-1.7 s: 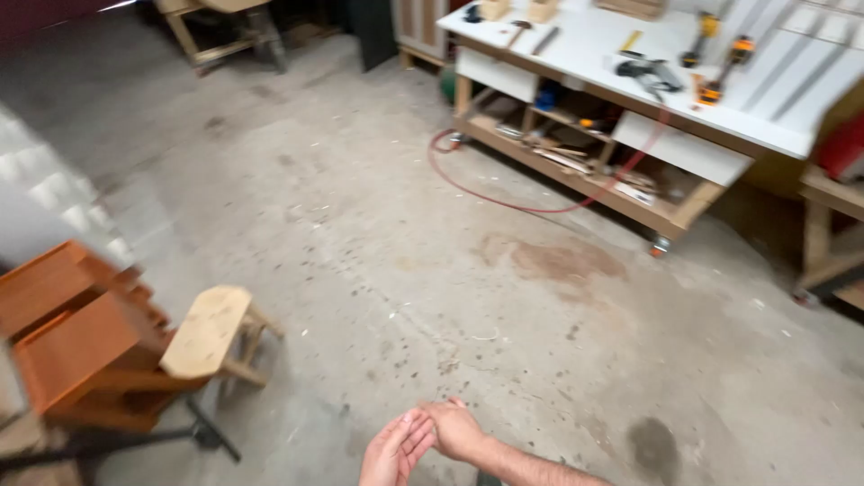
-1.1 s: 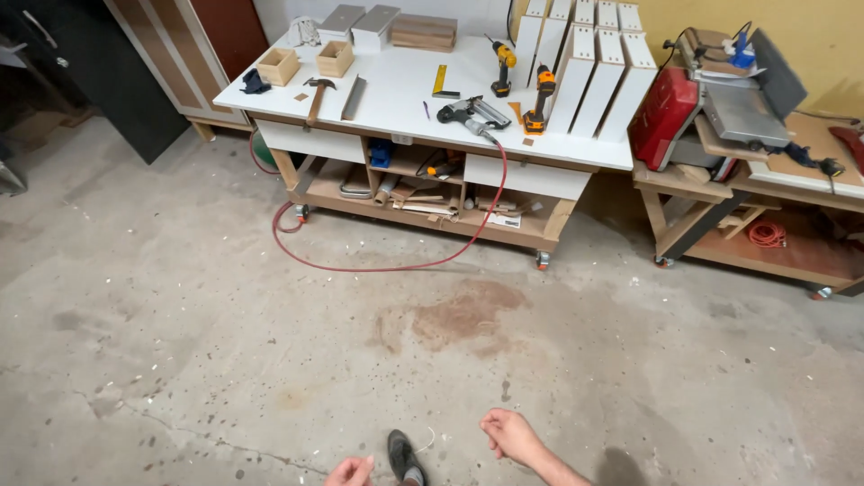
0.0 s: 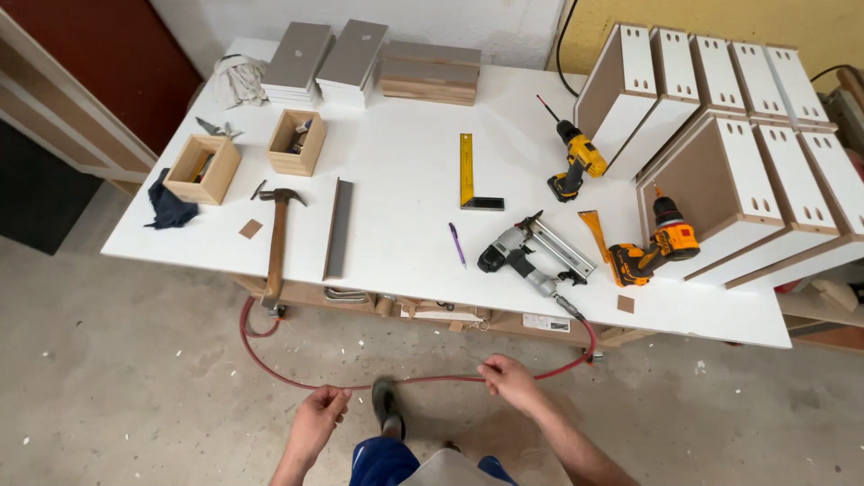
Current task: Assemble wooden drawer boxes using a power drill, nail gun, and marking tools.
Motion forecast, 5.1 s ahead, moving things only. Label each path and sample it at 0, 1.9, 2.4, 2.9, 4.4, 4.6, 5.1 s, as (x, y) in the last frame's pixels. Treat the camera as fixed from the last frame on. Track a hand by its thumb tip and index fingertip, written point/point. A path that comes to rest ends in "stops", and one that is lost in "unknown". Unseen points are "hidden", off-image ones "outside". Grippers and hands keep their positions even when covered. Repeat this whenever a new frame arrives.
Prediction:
white drawer box with pocket holes: (616, 94) (616, 94) (610, 90) outside (384, 237) (376, 240) (377, 237)
left hand: (347, 391)/(346, 405) (428, 255)/(415, 263) unknown
right hand: (480, 368)/(483, 379) (620, 88)/(627, 85) (614, 67)/(645, 66) outside (407, 258)/(402, 264) (502, 269)/(498, 277) (546, 218)/(546, 221)

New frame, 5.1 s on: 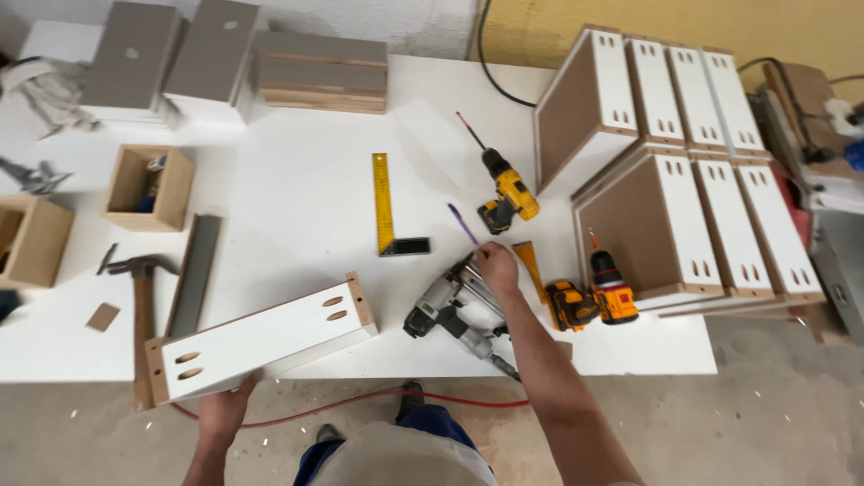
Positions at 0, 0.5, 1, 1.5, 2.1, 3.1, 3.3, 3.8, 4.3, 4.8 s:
white drawer box with pocket holes: (263, 344) (267, 341) (257, 341) (267, 339) (267, 339) (288, 329) (279, 325) (288, 337) (298, 328) (305, 321)
orange cordless drill: (594, 294) (594, 294) (594, 294) (594, 294) (594, 294) (594, 294) (594, 294) (602, 290) (434, 435) (286, 414)
small brown square spacer: (566, 351) (566, 351) (566, 351) (566, 345) (330, 373) (266, 350) (267, 346) (270, 364) (270, 352) hidden
left hand: (256, 370)/(234, 353) (253, 386)/(244, 383) (252, 385)/(246, 395) (295, 413)/(290, 417) (328, 381)/(327, 387) (269, 358)/(234, 354) (271, 350)/(232, 351) (261, 361)/(266, 362) (265, 361)/(264, 358) (278, 360)/(253, 347)
right hand: (479, 251)/(479, 254) (507, 307)/(507, 318) (572, 336)/(576, 336) (558, 347)/(563, 344) (337, 373)/(339, 368) (400, 369)/(399, 380) (533, 343)/(563, 352) (591, 278)/(604, 279) (433, 423)/(447, 430) (276, 405)/(305, 385)

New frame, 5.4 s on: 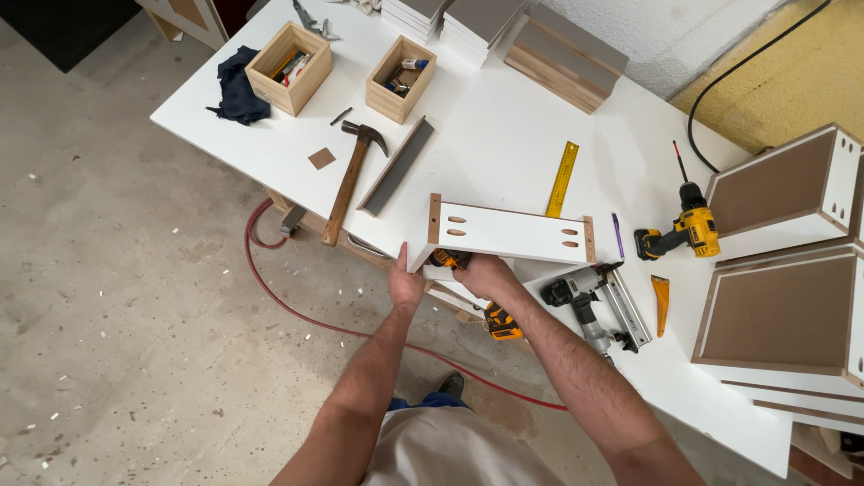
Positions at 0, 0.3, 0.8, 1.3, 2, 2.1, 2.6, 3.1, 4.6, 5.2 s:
orange cordless drill: (478, 285) (479, 281) (480, 282) (481, 280) (538, 382) (545, 389) (576, 393) (577, 390) (565, 389) (542, 313)
small brown square spacer: hidden hidden hidden hidden (418, 259) (417, 258) (397, 250) (414, 256) (498, 274) hidden
left hand: (419, 263)/(404, 244) (420, 264)/(403, 243) (421, 263)/(405, 243) (421, 263)/(404, 243) (439, 279)/(422, 252) (428, 275)/(421, 251) (409, 268)/(413, 256) (406, 271)/(406, 256) (494, 273)/(500, 268) (504, 266)/(502, 252)
right hand: (454, 272)/(469, 281) (455, 272)/(472, 286) (454, 272)/(472, 291) (451, 268)/(470, 282) (518, 374)/(518, 381) (524, 382)/(523, 386) (549, 389)/(545, 388) (553, 387)/(547, 384) (543, 392)/(545, 397) (526, 301)/(533, 312)

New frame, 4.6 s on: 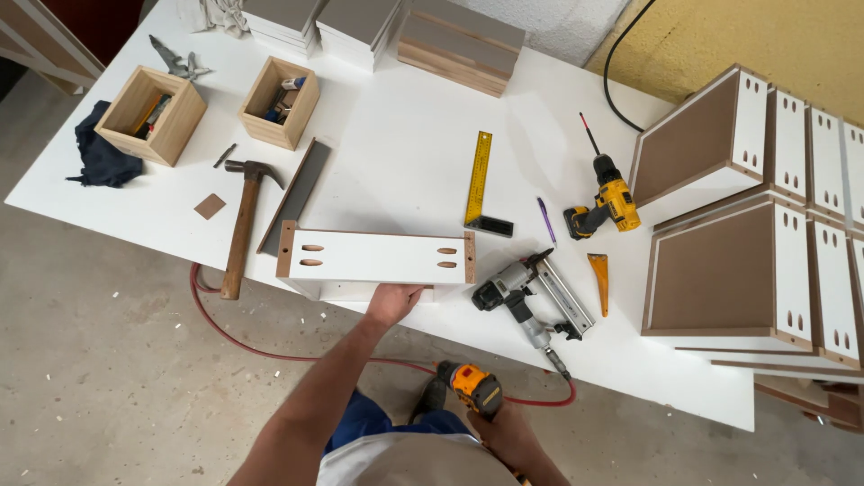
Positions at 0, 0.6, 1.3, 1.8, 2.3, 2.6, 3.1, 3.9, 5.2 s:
white drawer box with pocket holes: (377, 262) (387, 263) (398, 262) (402, 264) (406, 263) (407, 267) (408, 270) (352, 259) (371, 259)
orange cordless drill: (486, 410) (447, 342) (446, 331) (446, 332) (449, 330) (450, 332) (443, 341) (546, 476) (544, 427)
small brown square spacer: (424, 288) hidden hidden hidden hidden hidden hidden (422, 307) (619, 354)
left hand: (419, 288)/(425, 281) (427, 280)/(424, 264) (428, 283)/(423, 270) (427, 286)/(421, 275) (427, 289)/(418, 280) (428, 292)/(417, 284) (425, 294)/(413, 288) (416, 323)/(426, 315) (341, 314)/(328, 287)
right hand: (472, 413)/(477, 416) (429, 327)/(445, 333) (422, 303)/(443, 307) (422, 301)/(441, 307) (424, 301)/(441, 311) (424, 301)/(439, 313) (420, 314)/(439, 324) (531, 462)/outside (526, 424)/(538, 438)

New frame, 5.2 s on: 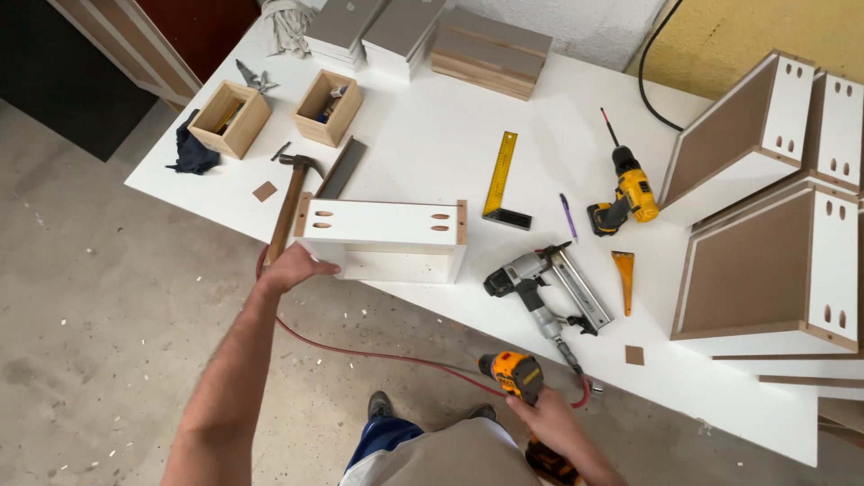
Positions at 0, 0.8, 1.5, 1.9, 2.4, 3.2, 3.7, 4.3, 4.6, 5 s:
white drawer box with pocket holes: (382, 236) (403, 262) (404, 263) (405, 263) (406, 264) (372, 274) (358, 289) (354, 293) stops
orange cordless drill: (529, 405) (379, 336) (386, 331) (389, 330) (391, 327) (399, 332) (405, 329) (408, 332) (412, 332) (419, 333)
left hand: (340, 271)/(335, 249) (317, 332)/(305, 280) (321, 330)/(305, 278) (324, 332)/(307, 278) (324, 330)/(308, 279) (294, 338)/(279, 285) (279, 362)/(260, 313) (284, 367)/(262, 317) (287, 367)/(262, 320) (290, 368)/(263, 325)
right hand: (510, 399)/(522, 416) (348, 319)/(367, 320) (346, 318)/(373, 327) (353, 319)/(378, 331) (356, 319)/(378, 331) (374, 323)/(394, 336) (378, 316)/(395, 322) (378, 313)/(395, 321) (380, 312)/(401, 317) (388, 316)/(406, 321)

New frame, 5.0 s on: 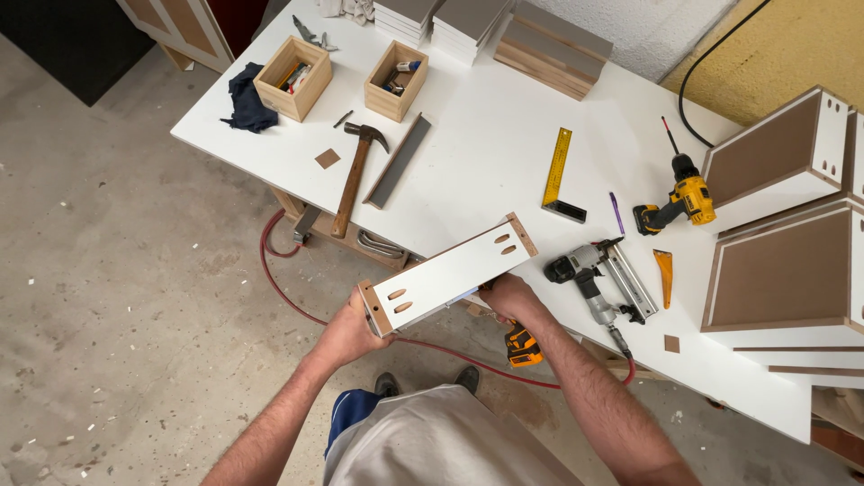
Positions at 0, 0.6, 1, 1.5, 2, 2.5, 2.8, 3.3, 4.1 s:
white drawer box with pocket holes: (447, 275) (449, 276) (450, 276) (447, 274) (416, 282) (443, 280) (453, 280) stops
orange cordless drill: (509, 313) (508, 312) (511, 313) (535, 382) (718, 349) (537, 321) (521, 317) stops
left hand: (412, 338)/(379, 295) (408, 343)/(383, 297) (407, 343)/(373, 297) (402, 335)/(376, 289) (395, 342)/(394, 316) (414, 344)/(389, 305) (415, 349)/(380, 309) stops
right hand: (480, 296)/(492, 301) (479, 292)/(490, 296) (483, 293)/(496, 300) (518, 371)/(529, 386) (699, 340)/(699, 357) (521, 312)/(526, 311) (493, 299)/(505, 296) (486, 296)/(497, 305) (483, 302)/(499, 301)

